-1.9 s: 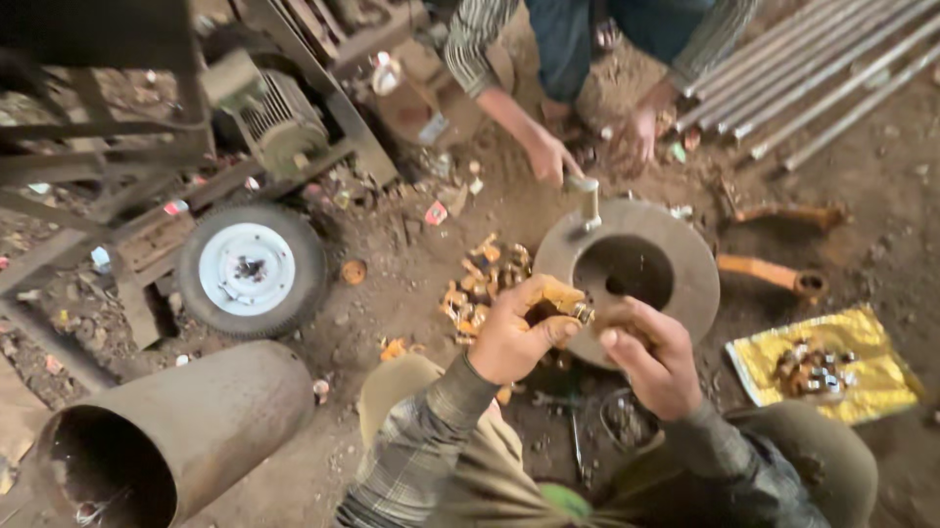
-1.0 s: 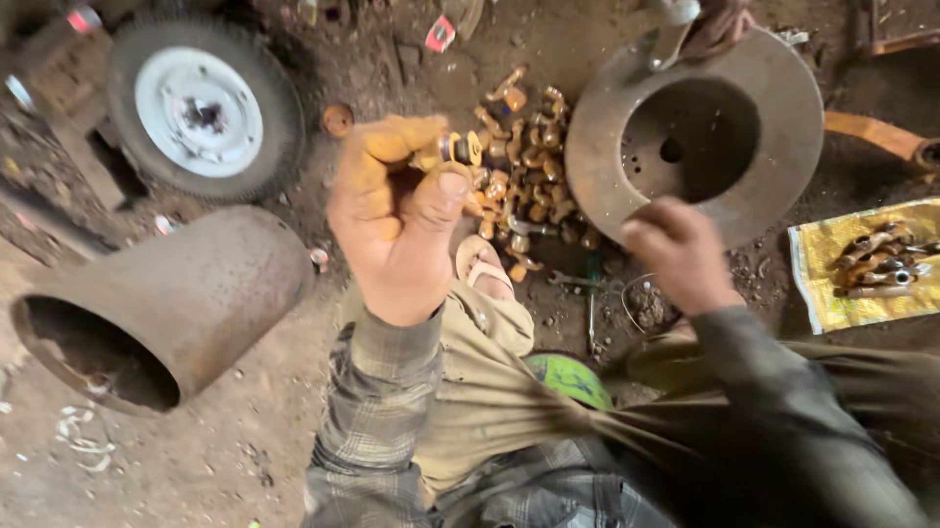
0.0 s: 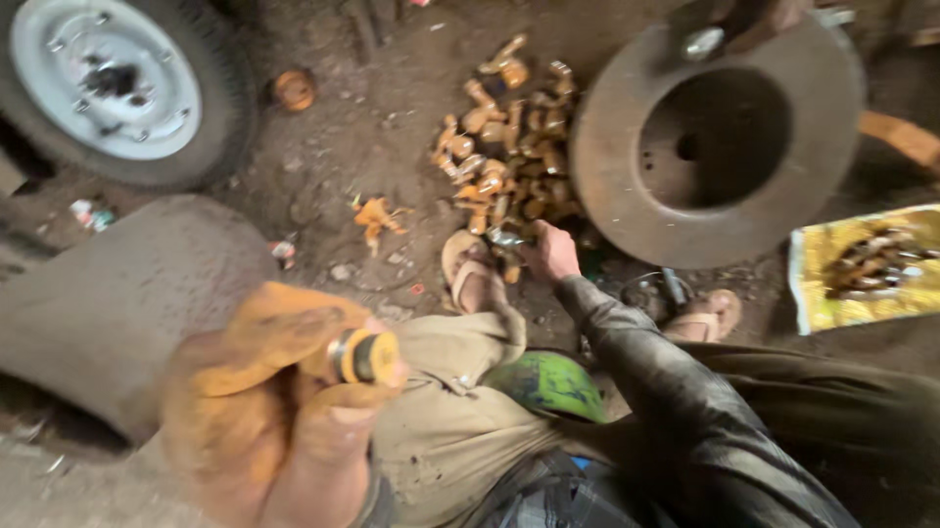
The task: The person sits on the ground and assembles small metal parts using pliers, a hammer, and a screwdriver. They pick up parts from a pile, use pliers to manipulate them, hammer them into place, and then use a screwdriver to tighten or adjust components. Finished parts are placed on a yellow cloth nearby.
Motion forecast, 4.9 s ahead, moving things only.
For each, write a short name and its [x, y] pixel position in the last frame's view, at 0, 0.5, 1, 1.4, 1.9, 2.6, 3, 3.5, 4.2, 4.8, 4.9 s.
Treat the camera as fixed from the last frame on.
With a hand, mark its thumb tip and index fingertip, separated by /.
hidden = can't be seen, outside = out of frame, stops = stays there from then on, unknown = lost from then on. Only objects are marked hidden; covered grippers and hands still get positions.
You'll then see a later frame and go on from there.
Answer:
orange-stained metal tap with threaded spindle: [352, 356] [473, 361] [484, 369] [472, 379] [493, 353] [635, 285] [699, 307] [681, 300] hidden hidden hidden
orange-stained metal tap with round knob: hidden hidden [525, 129] [749, 81] [788, 34] [791, 43] stops
left hand: [351, 394]/[314, 337] [485, 394]/[439, 326] [492, 370]/[454, 298] [490, 376]/[461, 310] [497, 335]/[478, 275] [647, 315]/[637, 270] [726, 325]/[715, 294] [698, 318]/[691, 287] [670, 427]/[678, 413] [587, 397]/[605, 385] [553, 333]/[580, 327]
right hand: [517, 241]/[523, 230] [522, 198]/[521, 179] [527, 162]/[524, 149] [777, 41]/[782, 35] outside [650, 247]/[648, 234] [614, 381]/[621, 355] [616, 354]/[615, 322] [761, 125]/[779, 61] [737, 116]/[746, 118] [780, 168]/[791, 147]

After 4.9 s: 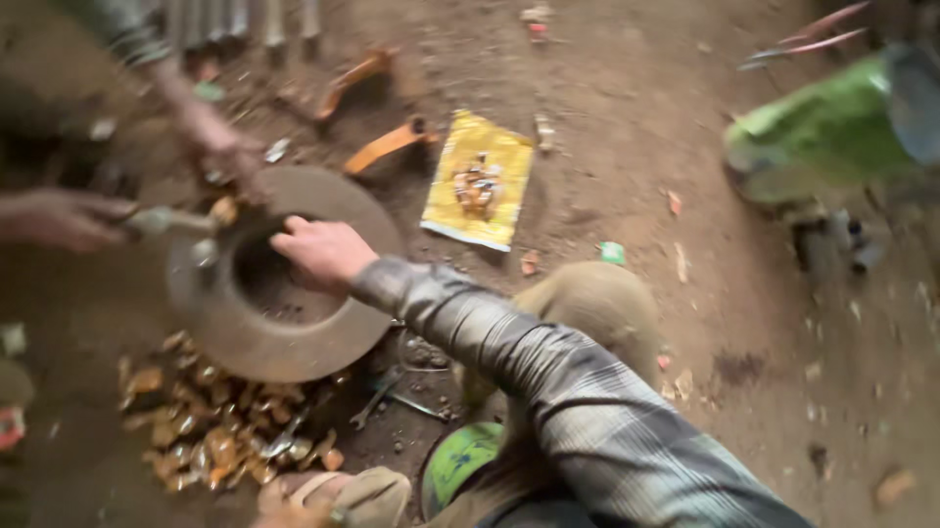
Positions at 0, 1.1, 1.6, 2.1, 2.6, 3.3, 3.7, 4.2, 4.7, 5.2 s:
orange-stained metal tap with threaded spindle: hidden hidden hidden hidden hidden [238, 420] [161, 492] outside outside outside
red-handled pliers: [805, 40] hidden hidden hidden hidden [249, 452] [363, 383] [358, 451] [358, 454] [370, 453]
left hand: [346, 489]/[351, 462] [361, 435]/[352, 427] [449, 251]/[448, 213] unknown

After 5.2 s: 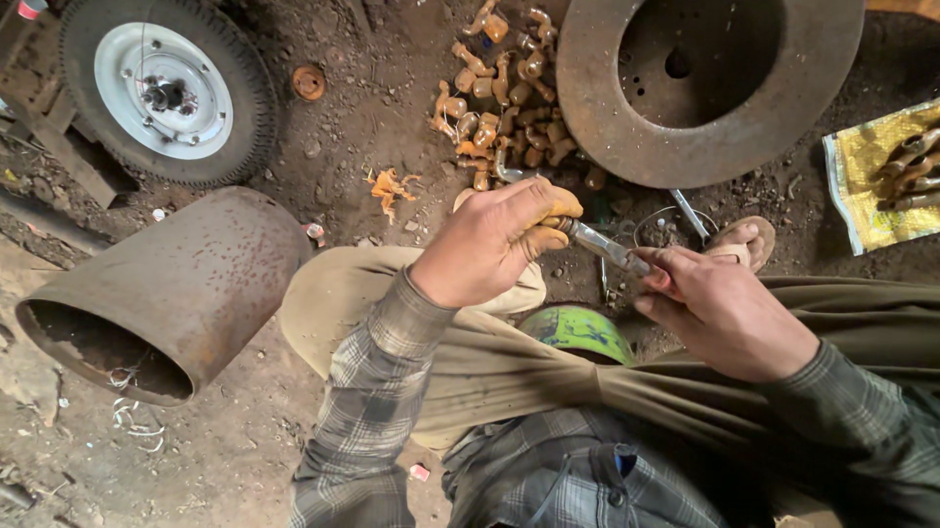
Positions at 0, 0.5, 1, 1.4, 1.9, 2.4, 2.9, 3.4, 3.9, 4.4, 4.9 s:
orange-stained metal tap with threaded spindle: [552, 223] [571, 240] [562, 222] [555, 206] [554, 223] [554, 235] [562, 214] [574, 206] [609, 233] [606, 232] [600, 228]
red-handled pliers: [624, 258] [631, 276] [628, 252] [630, 210] [648, 227] [639, 240] [657, 159] [674, 155] [699, 149] stops
left hand: [564, 242]/[573, 206] [581, 258]/[590, 226] [577, 236]/[576, 209] [557, 186]/[537, 212] [575, 239]/[574, 197] [553, 207]/[542, 243] [557, 202]/[554, 222] [590, 235]/[575, 192] [621, 262]/[611, 221] [620, 261]/[609, 217] [610, 251]/[599, 216]
right hand: [640, 307]/[643, 265] [625, 325]/[631, 275] [626, 286]/[659, 270] [664, 215]/[688, 196] [690, 229]/[701, 203] [686, 211]/[699, 188] [671, 189]/[690, 174] [647, 144]/[651, 143] [642, 240]/[650, 233] [654, 238]/[665, 226] [655, 250]/[667, 236]

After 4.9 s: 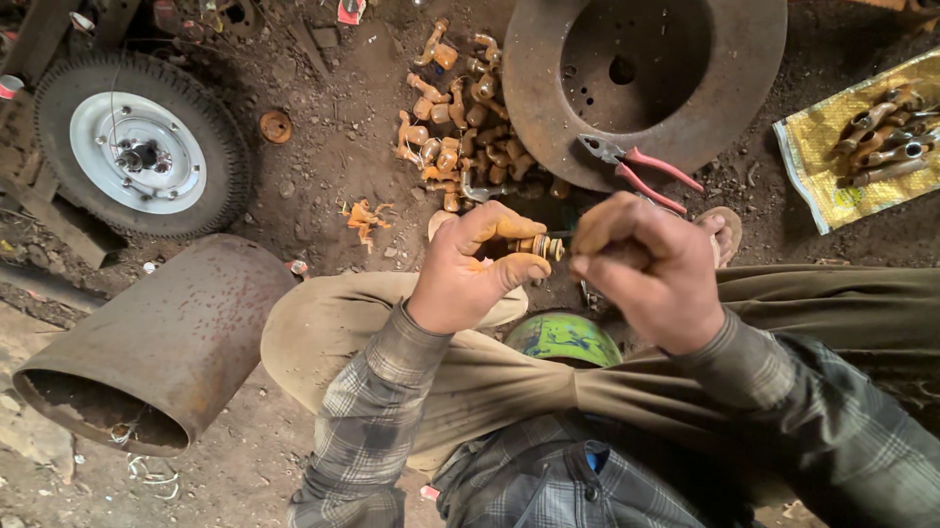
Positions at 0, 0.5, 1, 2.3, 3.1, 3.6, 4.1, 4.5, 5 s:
orange-stained metal tap with threaded spindle: [535, 246] [540, 251] [544, 241] [545, 248] [539, 251] [535, 267] [516, 257] [538, 260] [525, 274]
left hand: [545, 268]/[535, 235] [552, 274]/[539, 242] [552, 259]/[537, 243] [555, 264]/[539, 244] [539, 258]/[531, 258] [536, 269]/[531, 272] [509, 246]/[519, 249] [531, 255]/[539, 248] [512, 235]/[536, 263]
right hand: [584, 264]/[590, 250] [558, 274]/[568, 242] [560, 260]/[574, 236] [562, 254]/[571, 248] [551, 279]/[554, 243] [558, 292]/[560, 267] [574, 286]/[568, 266] [552, 278]/[561, 249] [556, 287]/[557, 270]

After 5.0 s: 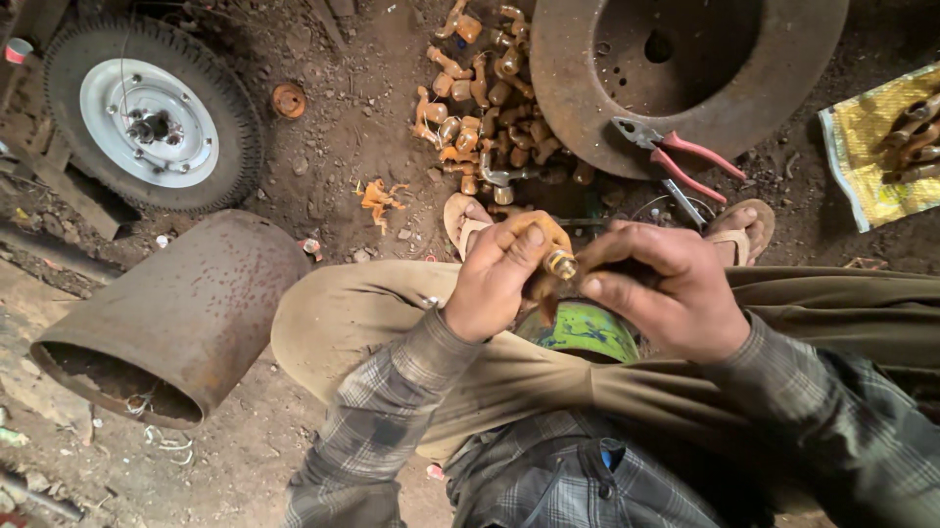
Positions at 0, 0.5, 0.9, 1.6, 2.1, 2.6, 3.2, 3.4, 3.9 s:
orange-stained metal tap with threaded spindle: [552, 268] [568, 271] [571, 237] [585, 244] [643, 263] outside outside stops
left hand: [541, 227]/[565, 257] [555, 237]/[577, 265] [558, 228]/[570, 228] [577, 261]/[582, 232] [619, 276]/[630, 251] [606, 254]/[615, 224] [541, 254]/[536, 229] [551, 257]/[546, 236] [498, 273]/[490, 233]
right hand: [586, 285]/[588, 266] [601, 265]/[596, 267] [614, 243]/[595, 225] [614, 254]/[600, 226] [661, 269]/[640, 247] outside outside [906, 217]/[910, 214] [930, 221]/[935, 206]

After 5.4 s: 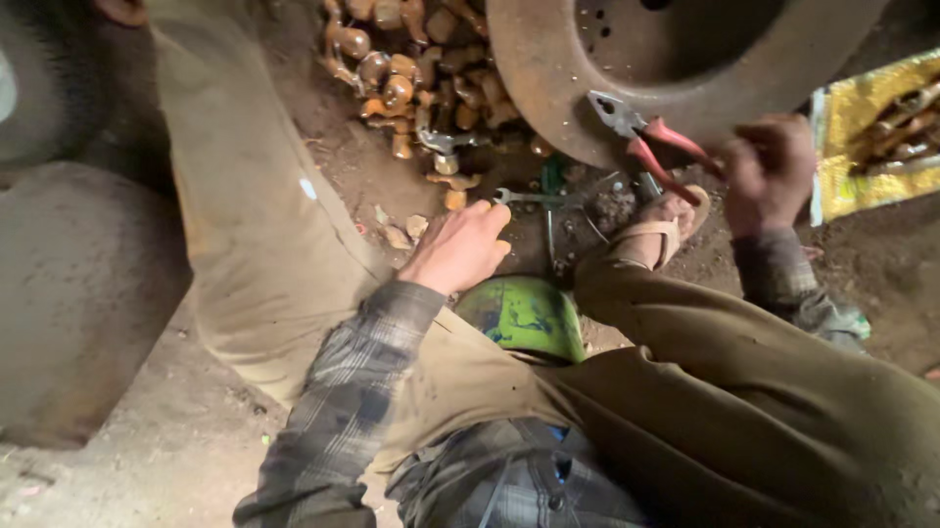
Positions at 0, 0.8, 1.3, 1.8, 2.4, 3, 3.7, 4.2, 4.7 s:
metal-handled hammer: outside outside outside outside outside [866, 19] outside [863, 22] [841, 40]
left hand: [502, 247]/[492, 227] [516, 238]/[511, 221] [540, 242]/[534, 221] [536, 241]/[532, 225] outside outside outside unknown
right hand: [728, 149]/[734, 143] [833, 128]/[843, 112] outside outside [582, 3]/outside [750, 97]/[744, 83] [752, 68]/[756, 55] [715, 100]/[724, 76] [729, 112]/[736, 91]

